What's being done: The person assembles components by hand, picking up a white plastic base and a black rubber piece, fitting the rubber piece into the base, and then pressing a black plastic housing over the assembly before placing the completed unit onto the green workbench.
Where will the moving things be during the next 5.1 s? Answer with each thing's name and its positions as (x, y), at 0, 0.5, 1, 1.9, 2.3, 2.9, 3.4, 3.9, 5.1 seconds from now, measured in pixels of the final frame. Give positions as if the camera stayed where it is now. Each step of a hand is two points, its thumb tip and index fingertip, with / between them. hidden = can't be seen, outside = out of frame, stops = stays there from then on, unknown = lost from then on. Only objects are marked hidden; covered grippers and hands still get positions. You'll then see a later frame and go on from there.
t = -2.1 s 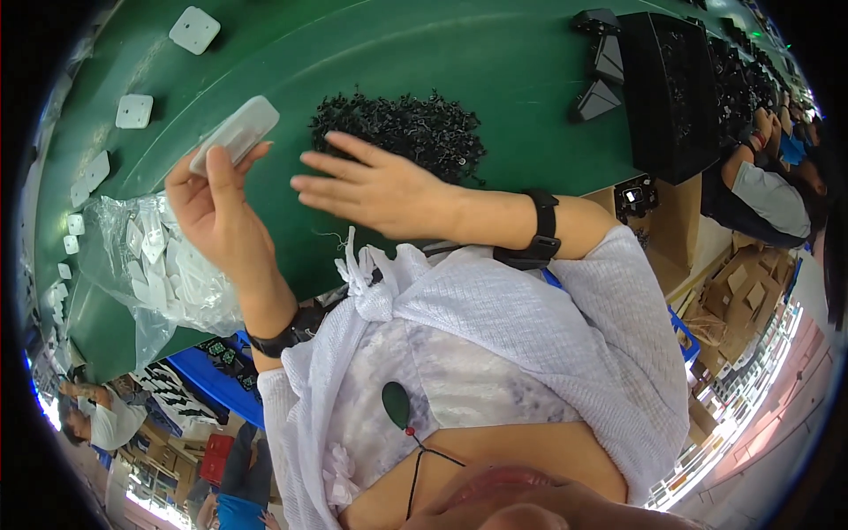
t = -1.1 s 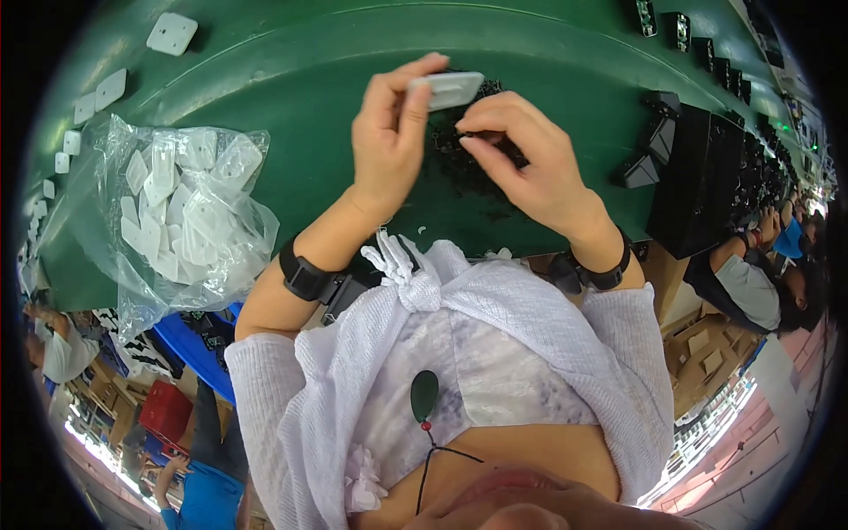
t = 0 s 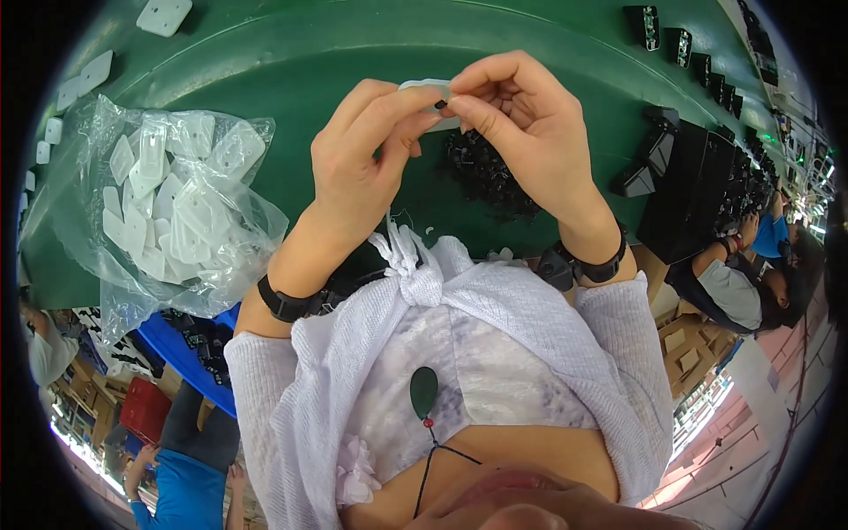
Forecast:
white plastic base: (428, 103) (427, 111) (420, 95) (422, 55) (432, 72) (404, 74) (345, 63) (354, 53) hidden
black plastic housing: hidden hidden hidden outside outside outside outside outside (372, 66)
small black rubber piece: (440, 105) (436, 112) (426, 101) hidden hidden (362, 97) (332, 56) (352, 47) hidden
left hand: (419, 116)/(437, 92) (420, 117)/(436, 98) (403, 111)/(400, 76) (379, 118)/(365, 118) (381, 125)/(379, 123) (321, 97)/(334, 83) (309, 72)/(321, 55) (337, 66)/(319, 30) (313, 99)/(344, 51)
right hand: (457, 105)/(455, 79) (455, 112)/(453, 83) (443, 109)/(450, 99) (403, 87)/(417, 73) (405, 107)/(433, 102) (407, 88)/(408, 94) (397, 31)/(398, 28) outside (397, 76)/(364, 40)

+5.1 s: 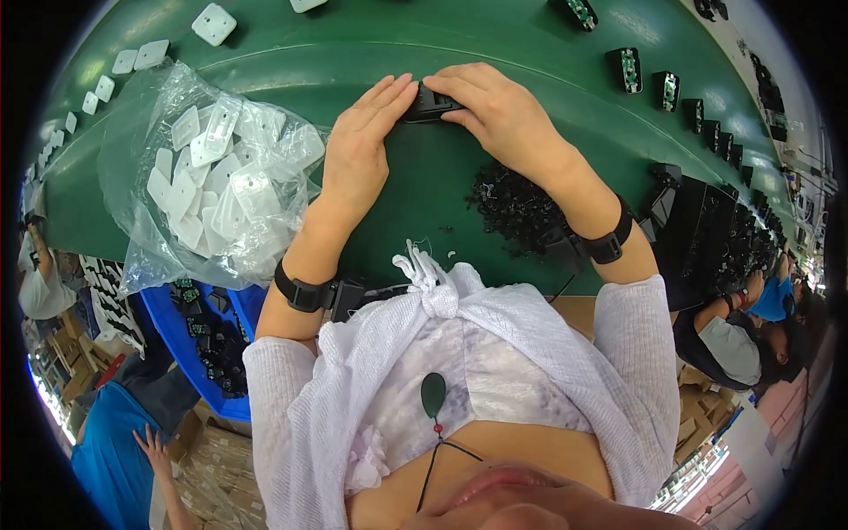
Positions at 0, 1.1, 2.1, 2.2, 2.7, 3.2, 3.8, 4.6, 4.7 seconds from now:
white plastic base: hidden (442, 76) outside stops
white plastic base: hidden hidden hidden hidden (437, 126) (455, 130) (491, 139) (470, 126) (468, 129)
black plastic housing: (429, 103) (438, 48) (431, 11) stops
left hand: (381, 119)/(413, 86) (440, 123)/(426, 95) (229, 122)/(217, 97) (207, 130)/(191, 121) (419, 126)/(405, 123) (449, 128)/(440, 121) (484, 139)/(479, 128) (451, 135)/(456, 120) (450, 138)/(454, 133)
right hand: (450, 114)/(430, 81) (442, 78)/(439, 25) outside (533, 51)/(526, 28) (507, 125)/(510, 111) (525, 116)/(523, 110) (500, 120)/(500, 116) (492, 122)/(496, 122) (489, 127)/(492, 127)

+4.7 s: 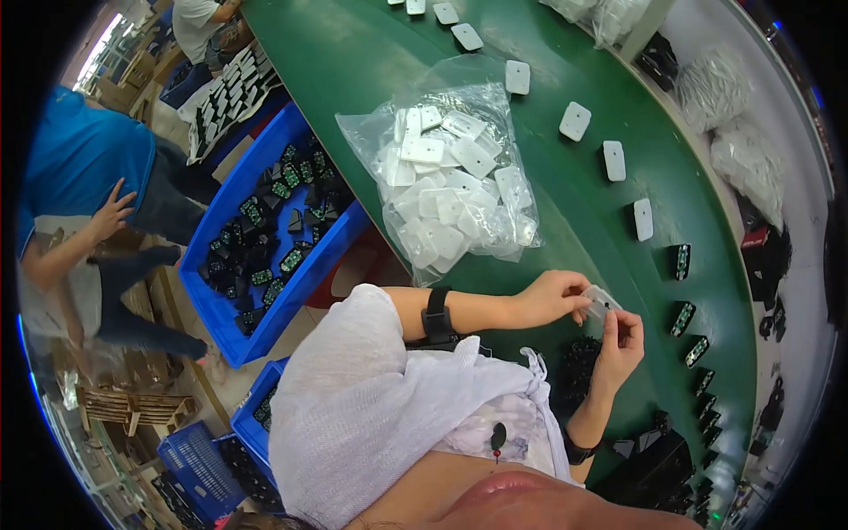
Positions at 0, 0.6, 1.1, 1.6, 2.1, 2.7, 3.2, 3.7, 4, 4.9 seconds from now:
white plastic base: (600, 303) (615, 293) (608, 298) (606, 314) (592, 284) (603, 294) (607, 294) (612, 294) (615, 294) (653, 241)
black plastic housing: (680, 262) (680, 262) (680, 262) (680, 262) (679, 243) (638, 301) (601, 293) (607, 293) (623, 280) (645, 243)
small black rubber piece: (606, 306) (587, 293) (581, 296) (579, 307) (576, 277) (591, 293) hidden hidden hidden hidden
left hand: (589, 300)/(591, 298) (577, 293)/(582, 291) (577, 296)/(578, 294) (574, 303)/(578, 304) (581, 272)/(587, 250) (560, 282)/(595, 264) (554, 275)/(587, 275) (562, 292)/(594, 272) (579, 289)/(577, 278) (486, 171)/(473, 138)
right hand: (611, 311)/(612, 313) (592, 304)/(595, 305) (580, 307)/(588, 305) (581, 314)/(592, 316) (671, 238)/(693, 229) (623, 315)/(641, 297) (587, 307)/(600, 284) (595, 305)/(608, 278) (610, 295)/(618, 267) (651, 230)/(650, 212)

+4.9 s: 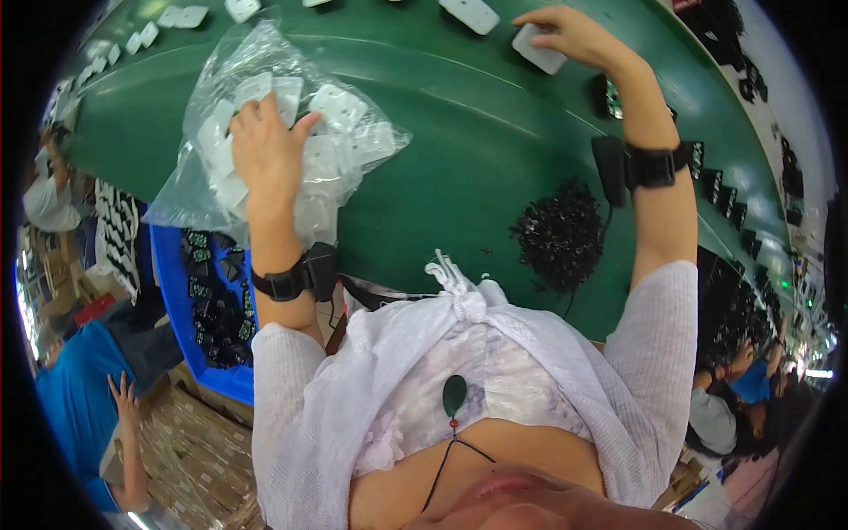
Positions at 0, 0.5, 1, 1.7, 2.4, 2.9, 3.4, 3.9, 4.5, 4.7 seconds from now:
white plastic base: hidden hidden (502, 159) (526, 161) (518, 176) (516, 158) (517, 161) (522, 176) (485, 142) (499, 135)
black plastic housing: (608, 97) (608, 97) (608, 97) (608, 97) (608, 97) (608, 97) (608, 97) (608, 97) (588, 72) (587, 133)
small black rubber piece: hidden hidden hidden (527, 169) (508, 176) (498, 168) (497, 172) (497, 175) (476, 135) (489, 131)
left hand: (306, 112)/(270, 96) (268, 113)/(258, 97) (469, 154)/(474, 148) (499, 174)/(512, 160) (491, 178)/(502, 169) (488, 176)/(492, 158) (487, 174)/(489, 169) (488, 177)/(494, 173) (479, 141)/(470, 99) (471, 158)/(482, 110)
right hand: (537, 37)/(524, 19) (581, 80)/(581, 60) (562, 177)/(564, 170) (538, 174)/(540, 169) (521, 185)/(526, 182) (513, 180)/(519, 178) (502, 177)/(512, 172) (505, 186)/(519, 176) (574, 67)/(584, 48) (575, 139)/(586, 107)

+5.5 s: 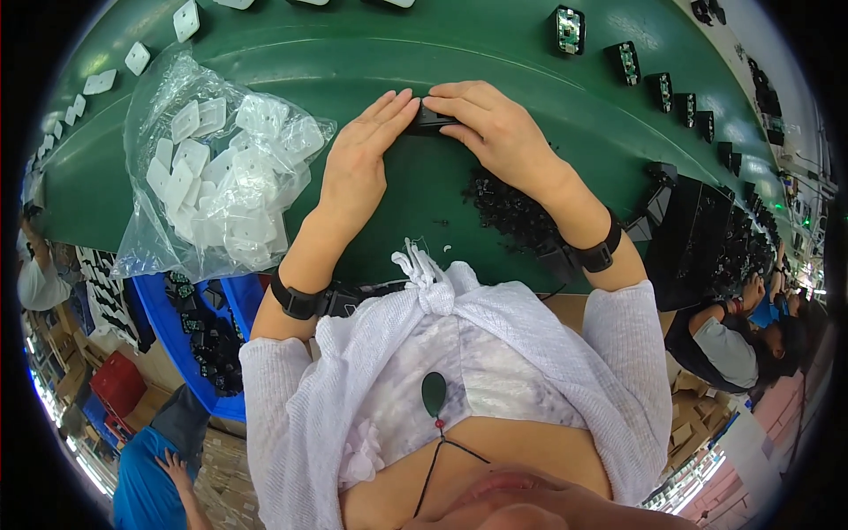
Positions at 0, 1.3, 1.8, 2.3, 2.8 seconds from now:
white plastic base: hidden (467, 22) (490, 8) (480, 10) (466, 12)
white plastic base: hidden hidden hidden (295, 111) (432, 150)
black plastic housing: (429, 117) (452, 15) (479, 13) (470, 15) (458, 18)
left hand: (381, 135)/(415, 103) (218, 141)/(209, 127) (277, 120)/(255, 96) (278, 120)/(279, 104) (415, 153)/(424, 131)
right hand: (449, 128)/(431, 99) (470, 12)/outside outside (448, 237)/(445, 225) (462, 146)/(462, 127)

